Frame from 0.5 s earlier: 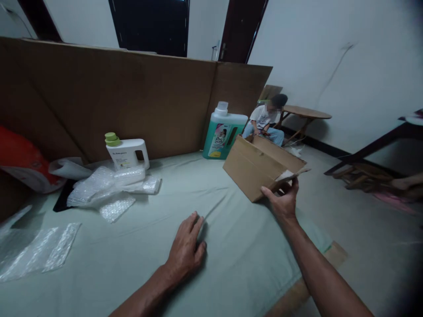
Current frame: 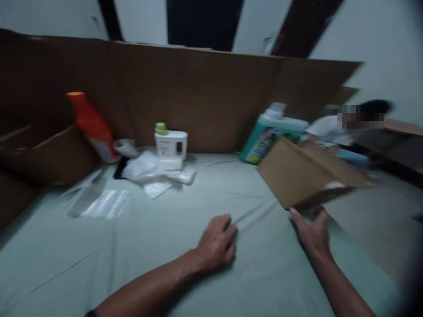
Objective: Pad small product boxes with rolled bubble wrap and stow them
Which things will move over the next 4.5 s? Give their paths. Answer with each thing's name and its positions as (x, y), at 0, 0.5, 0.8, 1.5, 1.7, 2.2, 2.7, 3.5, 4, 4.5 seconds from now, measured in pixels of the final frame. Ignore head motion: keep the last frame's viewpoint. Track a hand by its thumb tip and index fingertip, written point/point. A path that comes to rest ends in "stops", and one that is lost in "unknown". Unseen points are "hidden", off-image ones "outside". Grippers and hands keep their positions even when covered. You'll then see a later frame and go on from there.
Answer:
cardboard box with red packets: outside outside outside outside outside (51, 279) (88, 258) (138, 198) (143, 197) (151, 180)
long bubble wrap strip: (99, 201) (99, 201) (99, 201) (99, 201) (132, 192) (142, 188) (205, 200) (229, 209) (195, 248) (190, 266)
left hand: (233, 247)/(237, 229) (148, 277)/(158, 261) outside outside outside outside (42, 306)/outside (109, 245)/(103, 221) (119, 228)/(118, 210) (127, 211)/(121, 192)
right hand: (288, 206)/(314, 203) (178, 248)/(170, 232) (126, 238)/(117, 227) (137, 186)/(137, 188) (147, 187)/(145, 186) (133, 205)/(128, 206) (221, 222)/(216, 214) (206, 204)/(208, 186) (190, 240)/(185, 244) (186, 218)/(181, 217)

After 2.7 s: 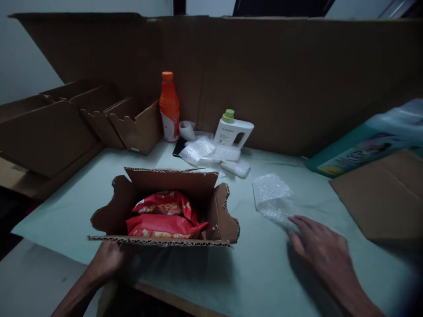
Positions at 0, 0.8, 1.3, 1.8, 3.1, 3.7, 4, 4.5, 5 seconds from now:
cardboard box with red packets: (169, 218) (208, 182) (216, 183) (222, 168) stops
long bubble wrap strip: (276, 203) (307, 221) (266, 246) (269, 262) (204, 247) (207, 242) (213, 267) (200, 292) (204, 259)
left hand: (140, 240)/(133, 248) (178, 213)/(170, 192) (186, 203)/(183, 187) (191, 190)/(185, 172) (180, 250)/(181, 221) (154, 230)/(150, 213) (152, 223)/(155, 220) (204, 205)/(212, 199) (181, 272)/(188, 243)
right hand: (287, 231)/(281, 220) (267, 206)/(273, 189) (257, 236)/(247, 237) (256, 215)/(248, 212) (205, 247)/(198, 231) (259, 249)/(259, 233) (258, 272)/(256, 265) outside (240, 287)/(224, 284)

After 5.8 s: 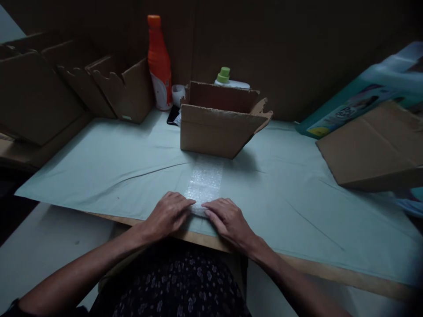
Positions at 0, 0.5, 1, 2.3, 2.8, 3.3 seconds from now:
cardboard box with red packets: (219, 122) (219, 122) (219, 122) (224, 119) (223, 115) (221, 110)
long bubble wrap strip: (204, 189) (205, 186) (209, 186) (299, 65) (240, 103) (239, 104)
left hand: (188, 210)/(196, 203) (196, 206)/(198, 189) (197, 192)/(200, 179) (196, 128)/(203, 126) (196, 133)/(203, 128) (192, 128)/(197, 108)
right hand: (206, 210)/(199, 208) (208, 210)/(202, 203) (211, 210)/(208, 198) (293, 104)/(280, 101) (230, 108)/(239, 107) unknown

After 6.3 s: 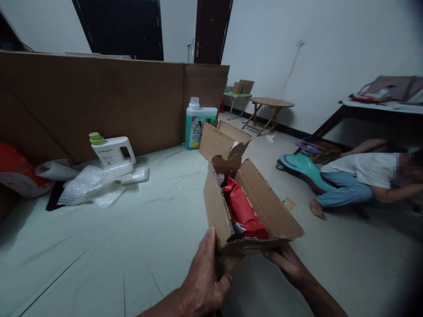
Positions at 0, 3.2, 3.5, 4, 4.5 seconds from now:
cardboard box with red packets: (243, 207) hidden hidden (204, 178) (204, 178)
cardboard box with red and brown packets: hidden outside outside (46, 222) (76, 195)

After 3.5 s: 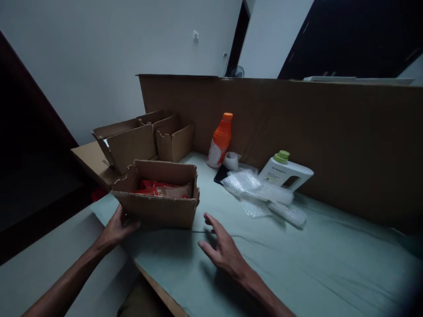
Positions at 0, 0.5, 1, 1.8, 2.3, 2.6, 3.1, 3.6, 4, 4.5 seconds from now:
cardboard box with red and brown packets: (159, 195) (235, 208) (251, 199) stops
bubble wrap piece: hidden hidden hidden (295, 314) (248, 290) (249, 295) (249, 295) (259, 296) (256, 278) (222, 277)
second bubble wrap piece: hidden hidden hidden (305, 207) (305, 207) (305, 207) (308, 205) (383, 293) outside (242, 301)
left hand: (142, 220)/(135, 198) (204, 224)/(199, 200) (220, 212)/(215, 204) (219, 232)/(212, 210) (211, 266)/(213, 244) (209, 257)/(215, 244) (219, 246)/(220, 236) (254, 276)/(252, 268) (248, 277)/(240, 269) (197, 299)/(191, 311)
right hand: (205, 242)/(204, 215) (259, 259)/(260, 232) (289, 219)/(287, 209) (265, 307)/(252, 293) (314, 252)/(305, 243) (297, 245)/(293, 238) (314, 198)/(310, 195) (393, 287)/(396, 282) outside (259, 280)/(245, 267)

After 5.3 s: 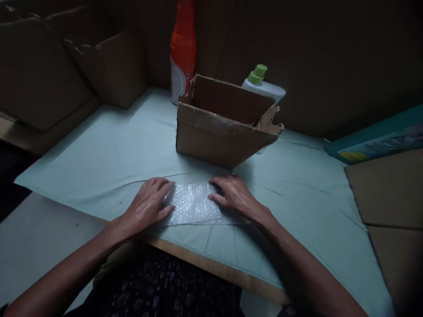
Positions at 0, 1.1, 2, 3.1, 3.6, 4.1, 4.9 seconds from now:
bubble wrap piece: (195, 203) (187, 203) (184, 202) (184, 208) (183, 196) (183, 202) (183, 194)
second bubble wrap piece: (200, 207) (202, 238) (187, 252) (180, 259) (179, 227) (178, 229) (176, 210)
left hand: (169, 202)/(175, 186) (180, 199)/(196, 194) (167, 230)/(181, 226) (165, 263)/(180, 257) (169, 227)/(170, 203) (172, 233)/(177, 213) (174, 229)/(176, 210)
right hand: (210, 194)/(210, 187) (229, 232)/(221, 220) (201, 228)/(192, 229) (209, 279)/(187, 266) (191, 254)/(180, 239) (195, 246)/(185, 246) (191, 224)/(183, 217)

